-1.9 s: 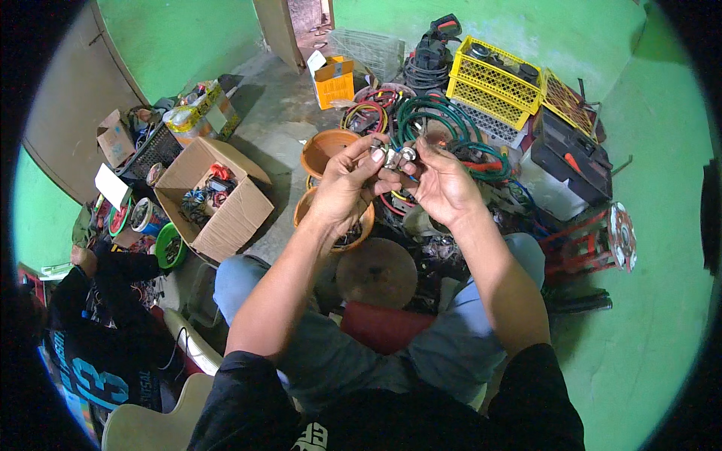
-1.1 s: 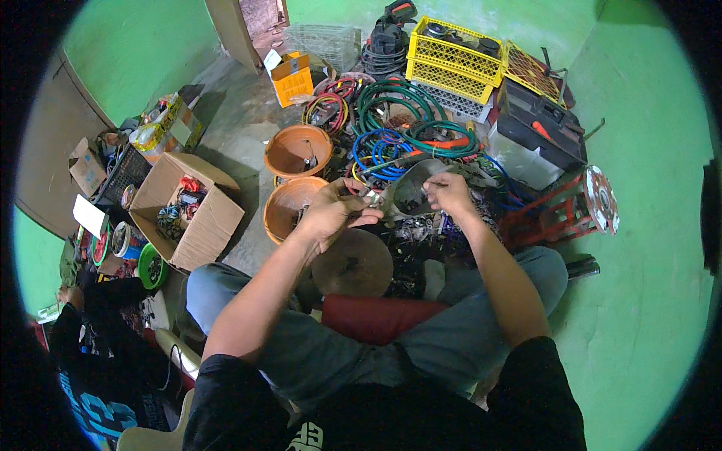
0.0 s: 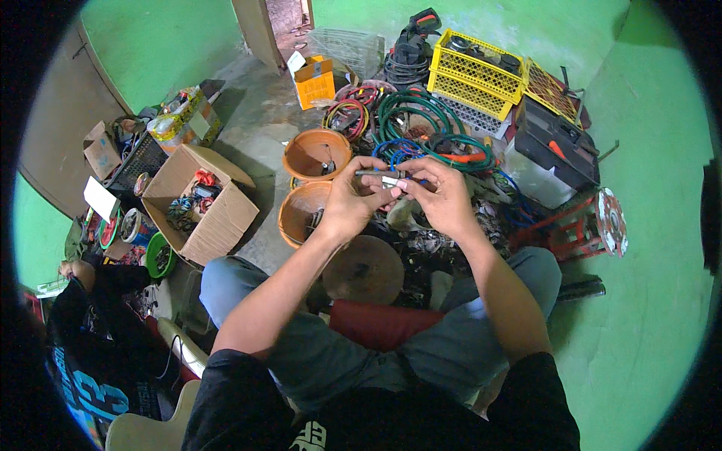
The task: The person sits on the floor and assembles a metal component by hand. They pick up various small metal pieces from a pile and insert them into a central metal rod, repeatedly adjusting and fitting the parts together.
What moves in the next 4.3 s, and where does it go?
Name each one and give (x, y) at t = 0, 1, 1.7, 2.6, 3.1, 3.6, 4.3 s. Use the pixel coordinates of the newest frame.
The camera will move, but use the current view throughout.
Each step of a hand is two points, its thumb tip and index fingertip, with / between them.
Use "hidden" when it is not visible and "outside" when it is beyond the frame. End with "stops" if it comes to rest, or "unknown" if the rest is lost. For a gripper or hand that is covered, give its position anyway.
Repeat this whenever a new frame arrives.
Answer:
small silver metal block: (390, 182) (356, 163) (330, 174) (304, 188) (302, 174) (309, 182) (325, 185)
short dark metal rod: (378, 173) (347, 153) (322, 163) (303, 178) (306, 167) (316, 171) (330, 177)
left hand: (396, 190)/(386, 170) (353, 167)/(359, 155) (322, 174)/(330, 167) (287, 186)/(304, 174) (299, 171)/(302, 165) (304, 173)/(314, 172) (314, 179)/(323, 175)
right hand: (403, 184)/(401, 170) (369, 153)/(362, 153) (347, 160)/(340, 161) (323, 169)/(309, 173) (304, 190)/(306, 162) (313, 193)/(314, 172) (327, 163)/(327, 168)

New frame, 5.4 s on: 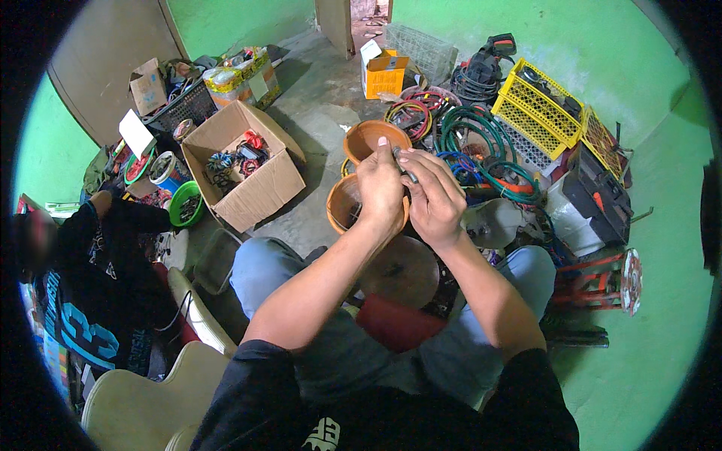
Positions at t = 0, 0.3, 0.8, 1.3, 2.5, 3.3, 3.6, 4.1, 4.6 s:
small silver metal block: hidden hidden (417, 180) (379, 186) (369, 183) (391, 182) (377, 164) (340, 159) (363, 155)
short dark metal rod: (406, 171) (427, 163) (435, 162) (465, 173) hidden hidden hidden hidden hidden
small dark metal pin: hidden hidden hidden hidden hidden hidden (404, 162) (430, 154) hidden
left hand: (378, 137)/(404, 155) (390, 138)/(406, 170) (412, 141)/(422, 176) (380, 147)/(382, 183) (359, 169)/(372, 166) (379, 170)/(386, 166) (364, 157)/(373, 160) (326, 150)/(331, 157) (345, 152)/(348, 150)
right hand: (406, 175)/(406, 158) (433, 156)/(435, 152) (449, 143)/(433, 160) (465, 137)/(455, 155) (403, 159)/(400, 157) (400, 175)/(403, 169) (403, 161)/(404, 159) (414, 146)/(415, 149) (397, 138)/(400, 132)

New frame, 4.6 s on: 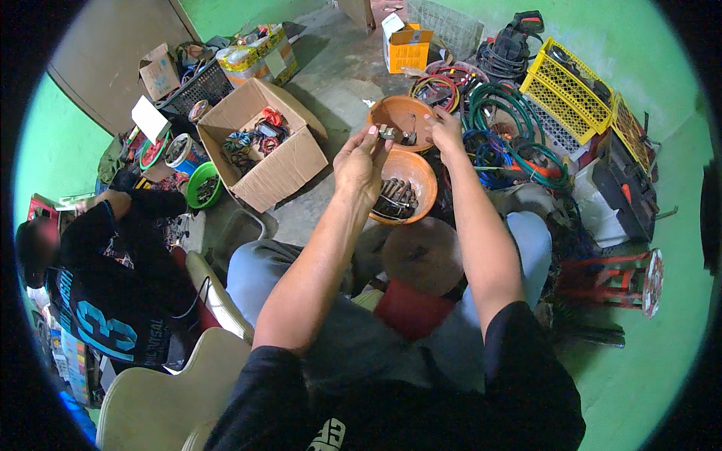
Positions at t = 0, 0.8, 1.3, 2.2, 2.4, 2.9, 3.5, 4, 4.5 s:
grey plastic scoop container: (517, 202) (517, 202) (517, 202) (511, 204) (508, 193) (506, 183) (520, 189) stops
small silver metal block: (389, 133) (457, 142) (513, 187) (556, 214) (558, 215) (549, 236) hidden hidden hidden
left hand: (371, 130)/(373, 127) (445, 125)/(452, 138) (509, 168)/(507, 180) (477, 205)/(464, 193) (468, 186)/(461, 185) (478, 173)/(465, 166) (472, 277)/(466, 276) (452, 280)/(449, 282) (450, 279)/(454, 279)
right hand: (424, 114)/(427, 108) (469, 142)/(463, 141) (522, 194)/(519, 175) (552, 219)/(555, 211) (555, 219)/(557, 213) (546, 233)/(544, 234) (471, 277)/(475, 273) (472, 276)/(472, 271) (469, 278)/(464, 274)

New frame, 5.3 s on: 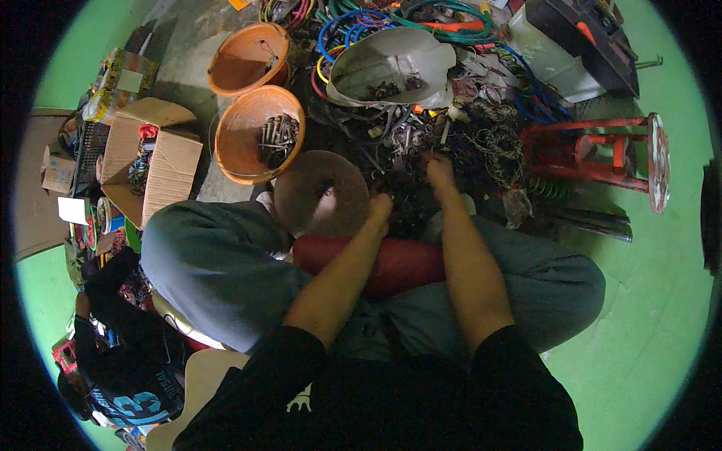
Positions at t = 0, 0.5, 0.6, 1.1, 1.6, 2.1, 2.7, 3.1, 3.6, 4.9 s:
bunch of scrap metal parts and bolts: hidden hidden hidden (399, 199) (406, 186) (427, 145) (519, 108) (412, 57) (293, 62) (284, 66)
flat dark part with wire: hidden hidden hidden hidden hidden hidden (557, 86) (455, 34) (268, 32) (335, 42)
left hand: (387, 194)/(391, 190) (387, 189)/(375, 175) (385, 186)/(372, 174) (371, 174)/(381, 177) (383, 168)/(394, 165) (398, 148)/(413, 140) (353, 23)/(396, 69) (286, 22)/(393, 14) (210, 56)/(258, 4) (212, 54)/(260, 11)
right hand: (422, 162)/(420, 160) (413, 177)/(413, 174) (416, 173)/(416, 168) (410, 167)/(416, 177) (420, 161)/(421, 169) (456, 143)/(444, 150) (577, 75)/(546, 62) (486, 28)/(453, 20) outside (308, 86)/(360, 21)

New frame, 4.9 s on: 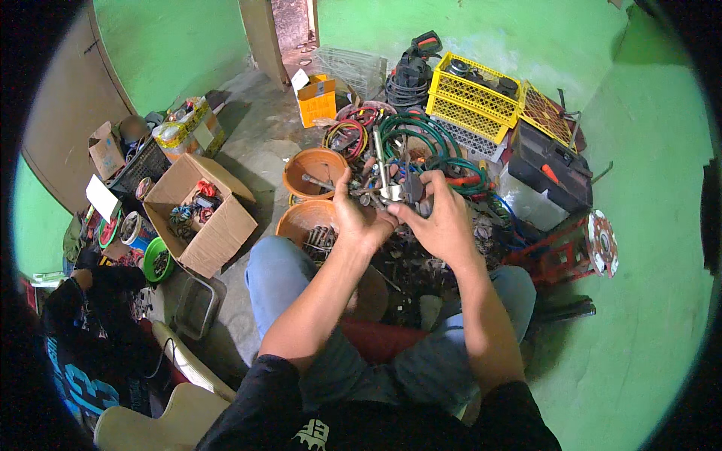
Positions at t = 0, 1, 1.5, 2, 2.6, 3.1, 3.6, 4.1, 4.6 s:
bunch of scrap metal parts and bolts: (381, 192) (380, 204) (426, 216) (435, 207) (382, 190) (308, 194) (305, 202) (318, 204) (326, 203)
flat dark part with wire: (414, 188) (524, 161) (525, 239) hidden hidden hidden hidden hidden hidden
left hand: (348, 169)/(375, 158) (351, 177)/(385, 169) (402, 189)/(431, 188) (410, 177)/(442, 176) (344, 161)/(384, 146) (260, 177)/(302, 151) (261, 187)/(299, 158) (274, 187)/(312, 161) (284, 185)/(320, 160)
right hand: (400, 204)/(424, 181) (512, 153)/(513, 157) (517, 245)/(524, 236) (517, 225)/(520, 219) (447, 139)/(443, 133) (337, 212)/(346, 183) (337, 207)/(346, 198) (357, 201)/(356, 198) (366, 196)/(357, 193)

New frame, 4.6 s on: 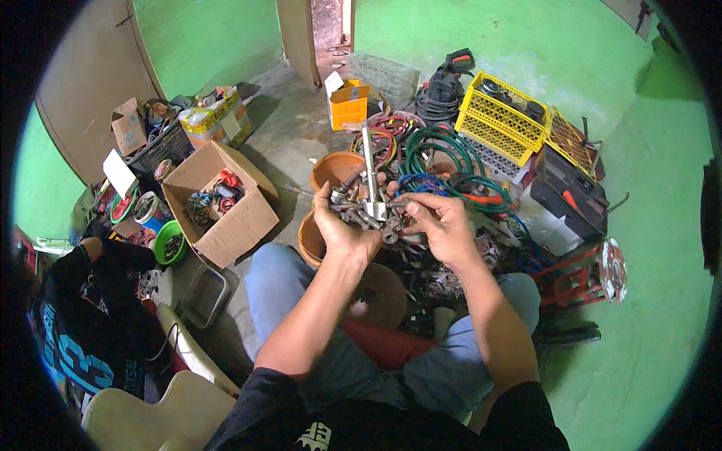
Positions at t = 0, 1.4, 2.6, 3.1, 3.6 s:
bunch of scrap metal parts and bolts: (365, 206) (373, 218) stops
left hand: (325, 183)/(363, 163) (344, 186)/(378, 178) (346, 187)/(378, 178) (352, 191)/(387, 182) (349, 192)/(385, 183)
right hand: (408, 204)/(397, 199) (422, 216)/(402, 215) (448, 188)/(452, 180) (450, 225)/(452, 218) (447, 240)/(450, 238)

